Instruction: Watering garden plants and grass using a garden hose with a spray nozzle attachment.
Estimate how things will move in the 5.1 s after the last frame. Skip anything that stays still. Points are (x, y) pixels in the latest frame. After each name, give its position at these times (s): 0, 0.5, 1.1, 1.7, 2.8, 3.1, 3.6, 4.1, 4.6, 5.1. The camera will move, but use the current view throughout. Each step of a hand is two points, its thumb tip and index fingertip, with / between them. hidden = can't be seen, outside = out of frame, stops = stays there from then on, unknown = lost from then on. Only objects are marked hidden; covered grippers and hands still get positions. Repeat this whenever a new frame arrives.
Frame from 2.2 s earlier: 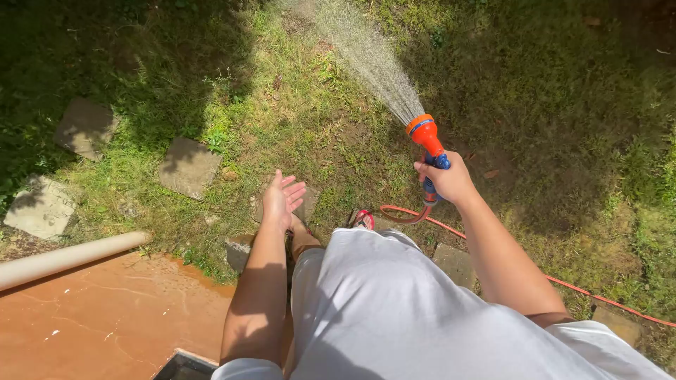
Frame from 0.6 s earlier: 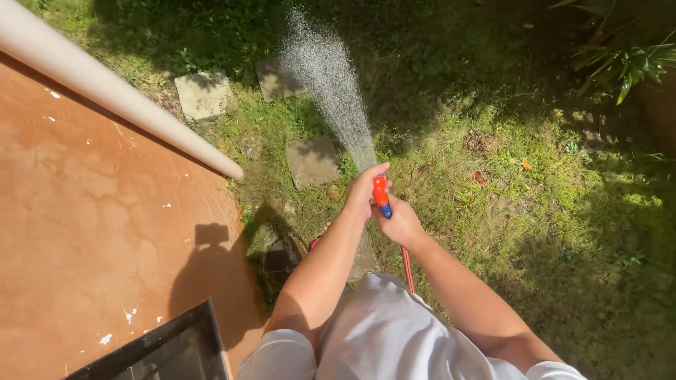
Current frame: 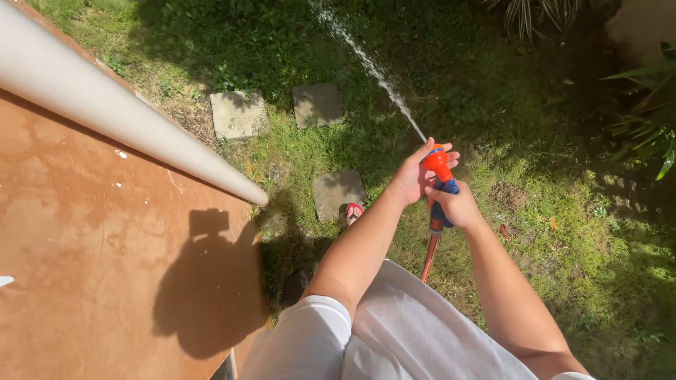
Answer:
orange and blue spray nozzle: (443, 177) (426, 43) outside (369, 5) (369, 4) (367, 3) outside stops
orange garden hose: (429, 259) (426, 141) (382, 70) (376, 74) (375, 77) (374, 76) (375, 78) (375, 82) (368, 82) (367, 78)
left hand: (428, 139)/(450, 147) (337, 117)/(337, 136) (298, 115)/(303, 131) (283, 117)/(285, 131) (280, 110)/(281, 125) (282, 106)/(283, 120) (292, 102)/(292, 119) (312, 49)/(320, 75) (320, 73)/(322, 105) (314, 89)/(316, 111)
right hand: (429, 190)/(429, 190) (415, 54)/(417, 58) outside/(368, 4) (359, 15)/(363, 19) (359, 12)/(361, 17) (357, 13)/(360, 18) (365, 9)/(369, 13) (367, 11)/(370, 11) (368, 7)/(371, 7) (364, 11)/(368, 12)

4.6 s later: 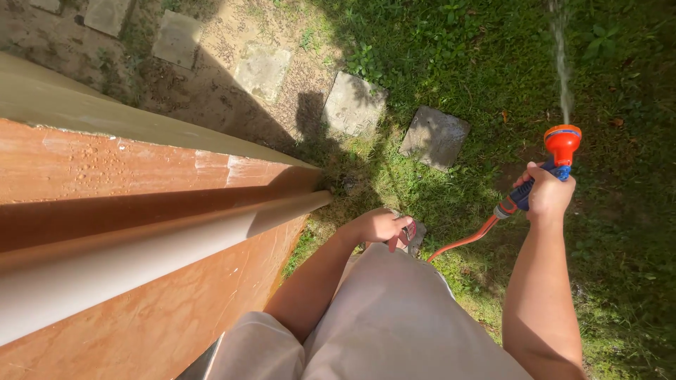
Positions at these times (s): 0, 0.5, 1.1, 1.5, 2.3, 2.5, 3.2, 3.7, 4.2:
orange and blue spray nozzle: (558, 166) (549, 165) (551, 175) (543, 178) (539, 177) stops
orange garden hose: (465, 241) (465, 240) (474, 249) (473, 254) stops
left hand: (411, 221)/(392, 249) (400, 218)/(390, 234) (399, 214)/(397, 226) (398, 217)/(396, 229) (390, 217)/(391, 226) (387, 215)/(387, 227) (392, 217)/(389, 232) (390, 216)/(387, 230) (389, 213)/(384, 228)
right hand: (531, 163)/(535, 166) (523, 164)/(526, 170) (528, 175)/(527, 179) (520, 178)/(522, 183) (516, 178)/(518, 182) stops

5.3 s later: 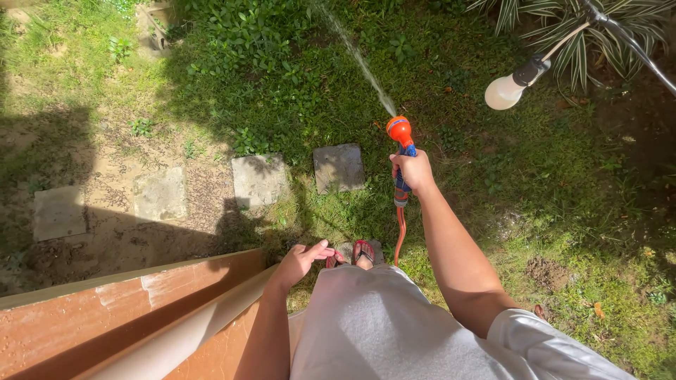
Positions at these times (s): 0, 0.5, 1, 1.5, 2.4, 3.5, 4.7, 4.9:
orange and blue spray nozzle: (406, 148) (408, 149) (398, 236) (406, 246) (393, 228) (444, 201) (508, 202) (530, 234)
orange garden hose: (401, 234) (404, 236) (408, 268) (409, 275) (417, 290) (410, 268) (452, 351) outside
left hand: (325, 244)/(332, 255) (329, 243)/(335, 254) (319, 255)/(325, 260) (328, 249)/(331, 253) (328, 252)/(329, 253) (413, 165)/(404, 180) (477, 211)/(470, 244) (503, 237)/(491, 267)
right hand: (393, 157)/(395, 161) (395, 158)/(397, 162) (397, 243)/(398, 248) (402, 255)/(407, 258) (385, 240)/(391, 246) (426, 201)/(427, 209) (415, 299)/(407, 291) (439, 338)/(415, 347)

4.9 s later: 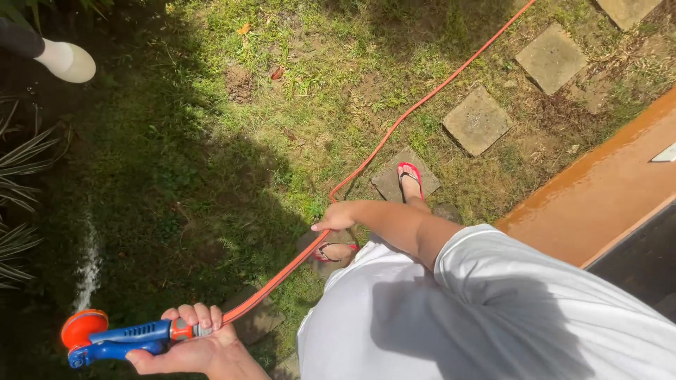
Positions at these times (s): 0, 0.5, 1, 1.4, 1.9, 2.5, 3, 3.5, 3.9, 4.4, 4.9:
orange and blue spray nozzle: (114, 339) (294, 135) outside outside outside outside (524, 37) (487, 116) (428, 171) (441, 241) (369, 271)
orange garden hose: (332, 201) (500, 138) (589, 49) (546, 32) outside outside outside (585, 38) (521, 158) (496, 250) (416, 262)
left hand: (131, 361)/(180, 324) (287, 149)/(327, 155) outside/(359, 16) outside outside outside/(568, 16) (534, 41)/(542, 70) (513, 109)/(512, 122) (453, 166)/(454, 178) (479, 251)/(463, 254) (415, 288)/(404, 296)
right hand: (313, 229)/(337, 234) (510, 113)/(536, 129) (643, 36)/outside (528, 71)/(527, 63) (597, 19)/(588, 29) (604, 26)/(602, 40) (517, 2)/(516, 13) (481, 50)/(477, 61) (416, 108)/(415, 117) (308, 207)/(308, 210) (239, 211)/(236, 215)

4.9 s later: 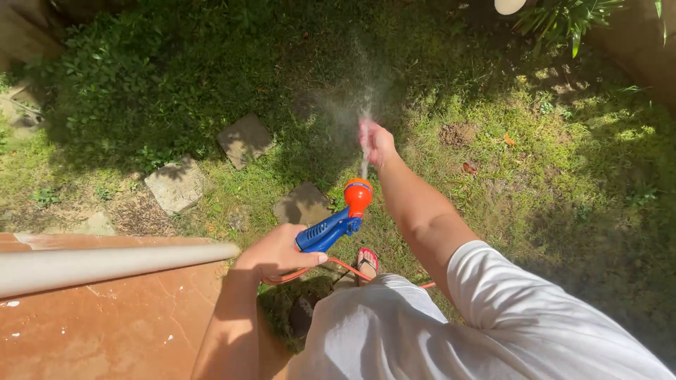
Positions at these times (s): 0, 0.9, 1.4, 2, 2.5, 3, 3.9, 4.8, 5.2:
orange and blue spray nozzle: (338, 221) (330, 75) (354, 42) outside outside (302, 17) (297, 26) (292, 25) (294, 30)
orange garden hose: (346, 267) (266, 146) (292, 94) (199, 44) (171, 22) (247, 90) (243, 98) stops
left hand: (323, 264)/(311, 256) (310, 105)/(313, 102) (299, 114)/(296, 117) (193, 65)/(193, 71) (153, 40)/(153, 49) (245, 116)/(241, 121) (233, 118)/(232, 122) (232, 120)/(230, 123) (233, 123)/(230, 129)
right hand: (365, 121)/(361, 119) (320, 63)/(314, 73) (353, 32)/(350, 37) outside outside (300, 7)/(298, 13) (292, 22)/(291, 27) (285, 22)/(287, 25) (287, 27)/(289, 31)

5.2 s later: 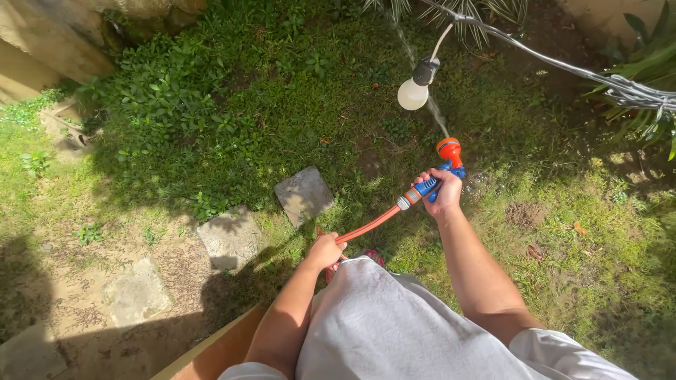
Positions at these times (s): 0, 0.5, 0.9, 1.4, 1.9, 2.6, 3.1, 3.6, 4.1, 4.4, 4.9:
orange and blue spray nozzle: (440, 173) (479, 174) (488, 175) (500, 152) (479, 126) (464, 138) (467, 147) (460, 153) (448, 148) (434, 165) (392, 149)
orange garden hose: (361, 230) (378, 217) (386, 216) (403, 200) (397, 158) (358, 140) (350, 149) (346, 151) (347, 152) (347, 151) (337, 146)
left hand: (345, 244)/(338, 245) (360, 231)/(351, 232) (365, 228)/(363, 223) (378, 215)/(374, 206) (362, 176)/(360, 176) (331, 123)/(333, 125) (337, 118)/(337, 123) (334, 116)/(334, 120) (332, 125)/(330, 127) (331, 134)/(330, 137) (325, 132)/(324, 136)
right hand: (434, 169)/(433, 171) (471, 172)/(467, 172) (478, 172)/(477, 172) (486, 154)/(485, 154) (462, 127)/(465, 127) (441, 140)/(440, 145) (446, 148)/(444, 150) (436, 155)/(433, 156) (430, 158)/(427, 161) (424, 166)/(422, 165) (377, 154)/(380, 154)

